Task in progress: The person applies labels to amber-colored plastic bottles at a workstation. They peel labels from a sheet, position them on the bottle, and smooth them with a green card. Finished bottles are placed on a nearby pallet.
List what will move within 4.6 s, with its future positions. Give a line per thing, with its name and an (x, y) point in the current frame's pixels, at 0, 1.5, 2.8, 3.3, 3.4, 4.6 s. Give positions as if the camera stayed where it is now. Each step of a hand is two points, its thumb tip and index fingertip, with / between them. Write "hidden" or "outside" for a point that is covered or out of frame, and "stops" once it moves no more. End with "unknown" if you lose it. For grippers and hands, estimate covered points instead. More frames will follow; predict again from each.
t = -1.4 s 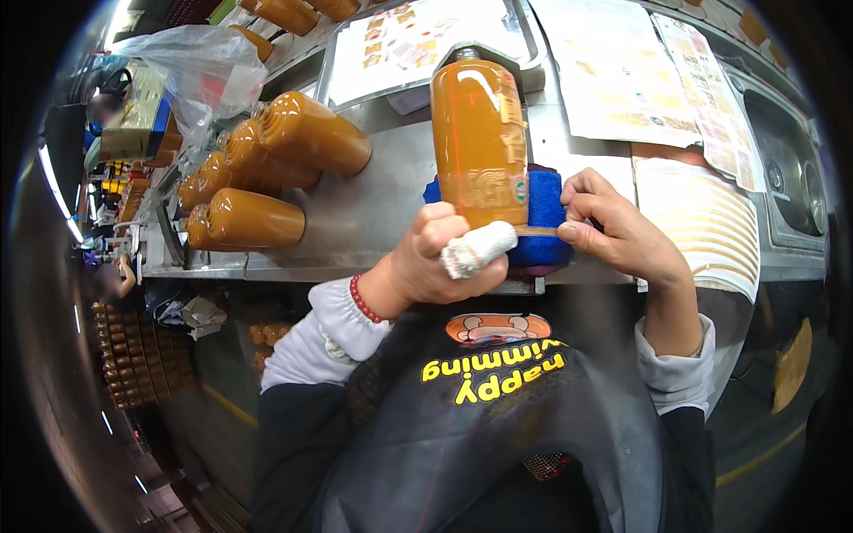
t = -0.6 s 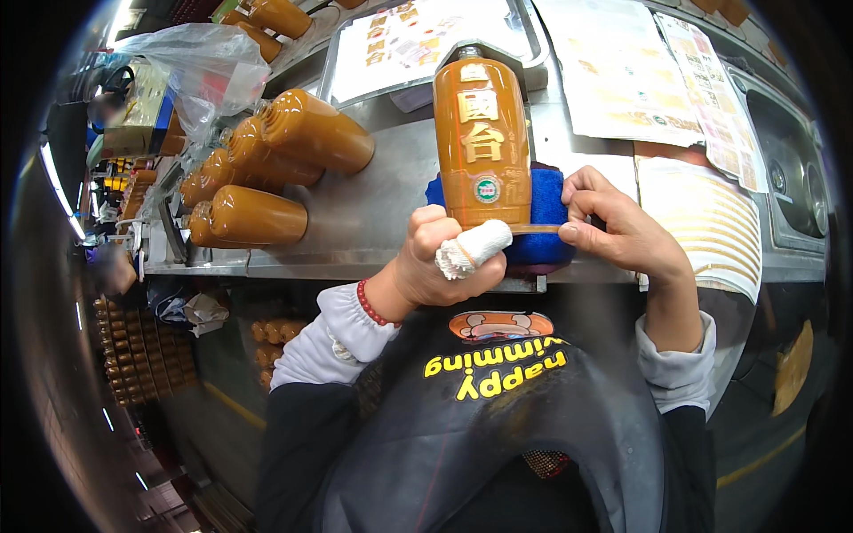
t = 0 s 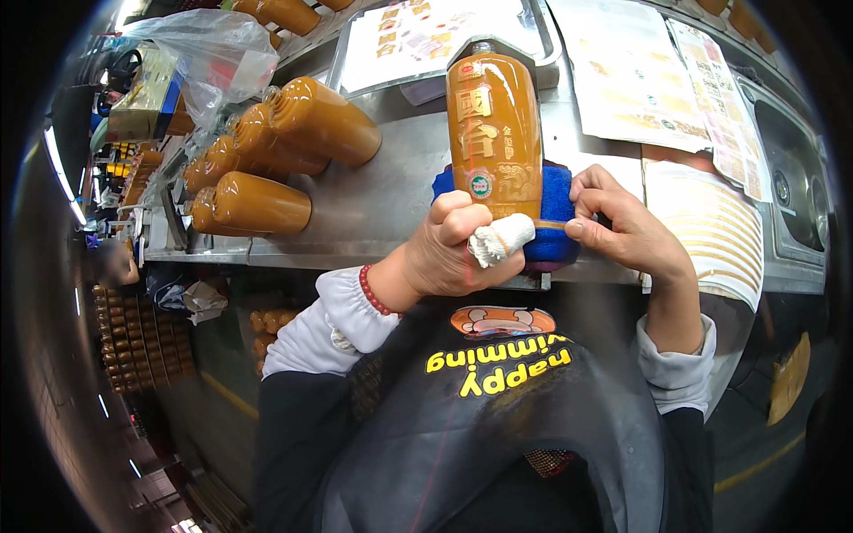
rolled white cloth: (501, 239) (465, 240) (507, 237) (479, 241) (475, 242) (429, 185)
thin gold label strip: (548, 225) (550, 225) (545, 223) (530, 224) (526, 222) (500, 224)
left hand: (489, 252)/(509, 258) (481, 254)/(494, 260) (494, 248)/(510, 254) (478, 247)/(496, 256) (477, 248)/(493, 256) (487, 239)/(456, 174)
right hand: (567, 232)/(589, 230) (571, 230)/(595, 228) (558, 226)/(584, 224) (551, 224)/(576, 220) (548, 222)/(576, 219) (548, 232)/(563, 215)

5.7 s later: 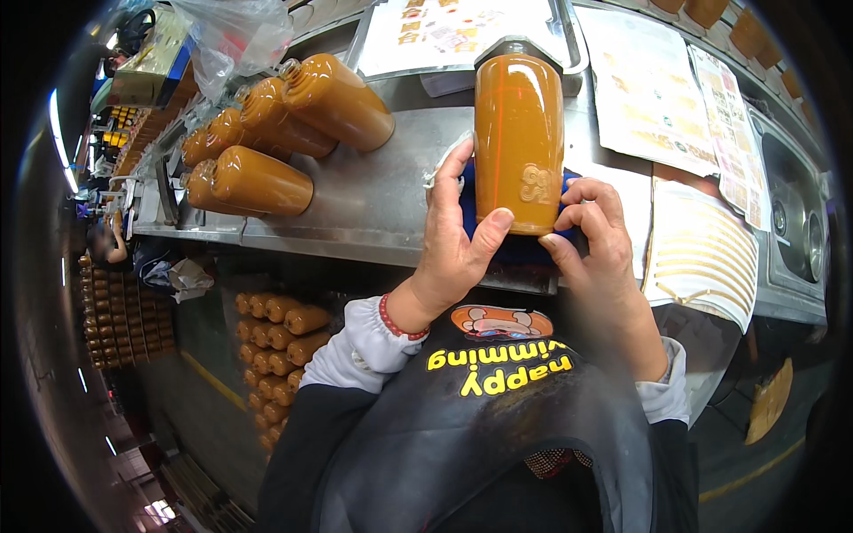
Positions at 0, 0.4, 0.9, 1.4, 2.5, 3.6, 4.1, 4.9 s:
amber bottle with gold labels: (518, 143) (518, 142) (519, 142) (507, 136) (544, 166) (527, 156) (517, 153) (517, 159)
rolled white cloth: (445, 160) (500, 244) (460, 234) (504, 240) (510, 25) (455, 172) (447, 174) (445, 178)
square label with gold characters: hidden hidden hidden hidden (588, 108) (682, 59) (703, 61) (691, 63)
left hand: (505, 210)/(470, 146) (504, 256)/(531, 243) (472, 259)/(487, 231) (505, 252)/(536, 253) (572, 118)/(575, 72) (512, 247)/(480, 153) (510, 240)/(474, 153) (516, 248)/(473, 156)
right hand: (546, 239)/(563, 226) (546, 240)/(564, 227) (544, 239)/(563, 230) (708, 174)/(704, 157) (615, 115)/(621, 105) (690, 49)/(701, 55) (701, 53)/(707, 61) (694, 58)/(696, 60)

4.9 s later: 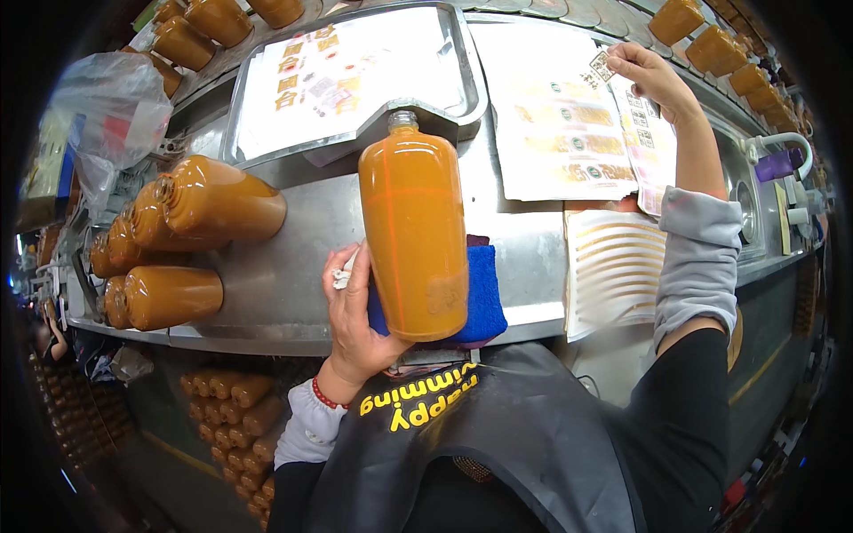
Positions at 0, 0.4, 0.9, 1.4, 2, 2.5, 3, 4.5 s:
amber bottle with gold labels: (414, 233) (399, 235) (387, 239) (391, 235) (417, 225) stops
rolled white cloth: (345, 270) (332, 280) (324, 282) (324, 280) (348, 260) (352, 244) (339, 204) (339, 207)
square label with gold characters: (600, 68) (692, 147) (701, 181) (670, 188) (457, 245) (423, 224) (427, 204) (425, 209)
green smoothing card: hidden hidden hidden hidden (541, 202) (474, 175) (470, 183) hidden
left hand: (431, 319)/(369, 244) (409, 314)/(355, 251) (393, 315)/(352, 256) (403, 315)/(350, 250) (425, 314)/(374, 239) (447, 313)/(370, 219) (423, 229)/(362, 159) (406, 223)/(374, 157)
right hand: (604, 63)/(606, 63) (700, 148)/(698, 151) (704, 173)/(708, 175) (715, 171)/(719, 174) (483, 227)/(503, 215) (431, 196)/(449, 188) (436, 193)/(448, 183) (457, 255)/(435, 205)

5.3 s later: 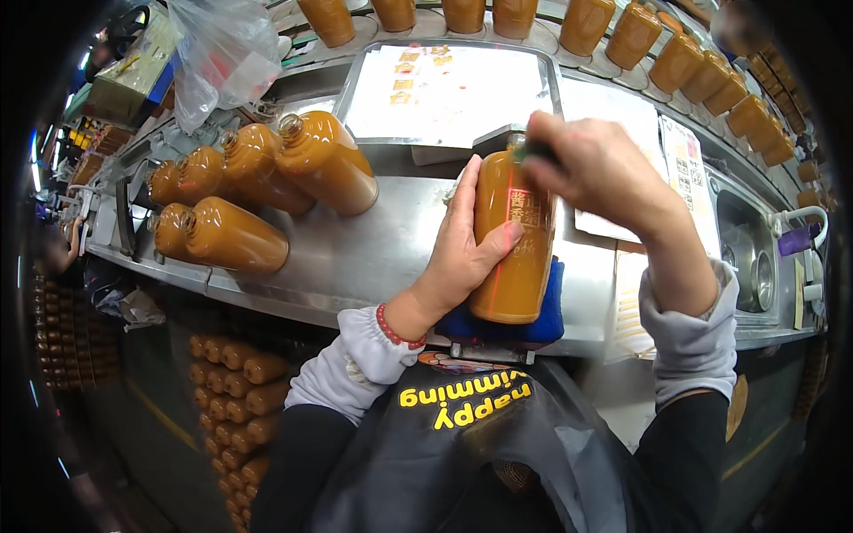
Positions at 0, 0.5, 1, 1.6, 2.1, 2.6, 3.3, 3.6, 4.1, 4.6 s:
amber bottle with gold labels: (514, 236) (515, 237) (512, 236) (510, 232) (511, 233) (537, 227) (269, 495) (274, 481) stops
rolled white cloth: (449, 196) (490, 187) (471, 164) (429, 257) (449, 254) (323, 392) (245, 476) (262, 486) (279, 495) (283, 501)
square label with gold characters: (525, 217) (524, 221) (524, 218) (522, 214) (526, 214) (550, 196) hidden hidden hidden hidden
green smoothing card: (536, 156) (579, 209) (539, 146) (529, 294) (545, 220) (615, 216) (504, 125) (472, 144) (420, 160) (400, 181)
left hand: (514, 228)/(477, 165) (512, 240)/(517, 174) (475, 208)/(473, 139) (490, 319)/(454, 240) (504, 323)/(471, 239) (545, 137)/(557, 143) (248, 475)/(244, 470) (262, 476)/(263, 482) (270, 478)/(272, 484) (278, 481)/(282, 490)
right hand: (534, 162)/(542, 143) (571, 204)/(579, 186) (530, 157)/(534, 140) (523, 301)/(519, 286) (554, 229)/(550, 212) (614, 218)/(618, 202) (494, 95)/(489, 56) (451, 125)/(455, 91) (384, 148)/(398, 118) (370, 170)/(380, 143)

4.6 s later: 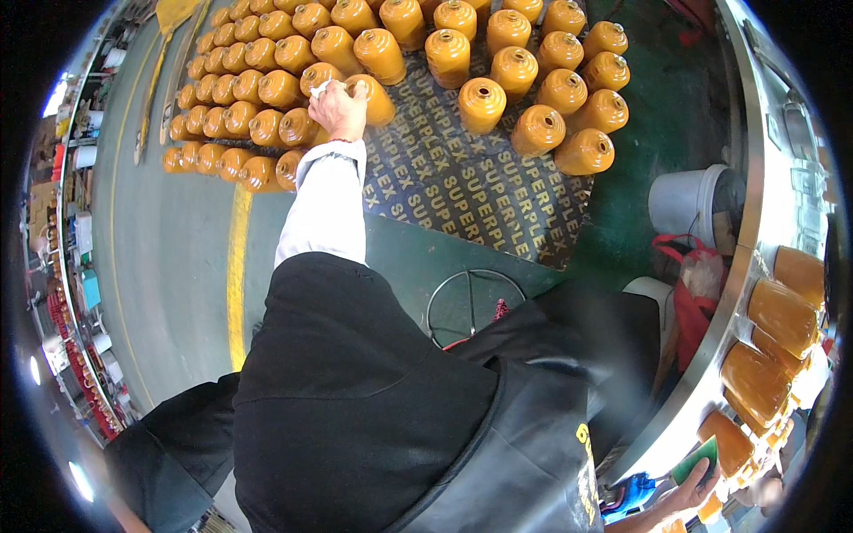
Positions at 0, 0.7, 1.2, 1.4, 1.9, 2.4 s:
rolled white cloth: (321, 91) (410, 30) (414, 31) (410, 32) (496, 108) hidden
green smoothing card: (694, 462) (684, 458) (680, 464) (679, 461) (677, 470) (677, 473)
left hand: (362, 87)/(343, 88) (444, 44)/(435, 23) (444, 44)/(434, 37) (444, 47)/(432, 33) (540, 133)/(534, 124) outside
right hand: (708, 464)/(712, 459) (697, 461)/(703, 454) (692, 465)/(697, 460) (692, 464)/(698, 457) (689, 471)/(698, 464) (682, 476)/(693, 466)

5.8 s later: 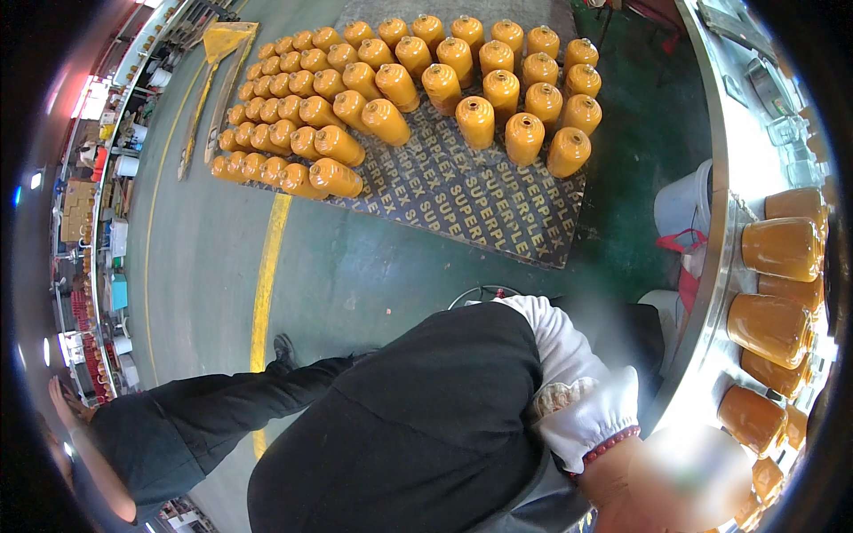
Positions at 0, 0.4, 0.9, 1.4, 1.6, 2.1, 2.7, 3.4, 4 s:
green smoothing card: hidden hidden (640, 528) outside outside hidden hidden hidden hidden
unlabelled amber bottle: hidden hidden hidden (826, 266) (826, 266) (792, 187) hidden (649, 500) (659, 503)
right hand: (680, 498)/(698, 488) (677, 501)/(695, 490) outside/(652, 531) outside outside (677, 532)/(695, 522) outside/(679, 528) (603, 504)/(635, 527) (671, 532)/(689, 522)

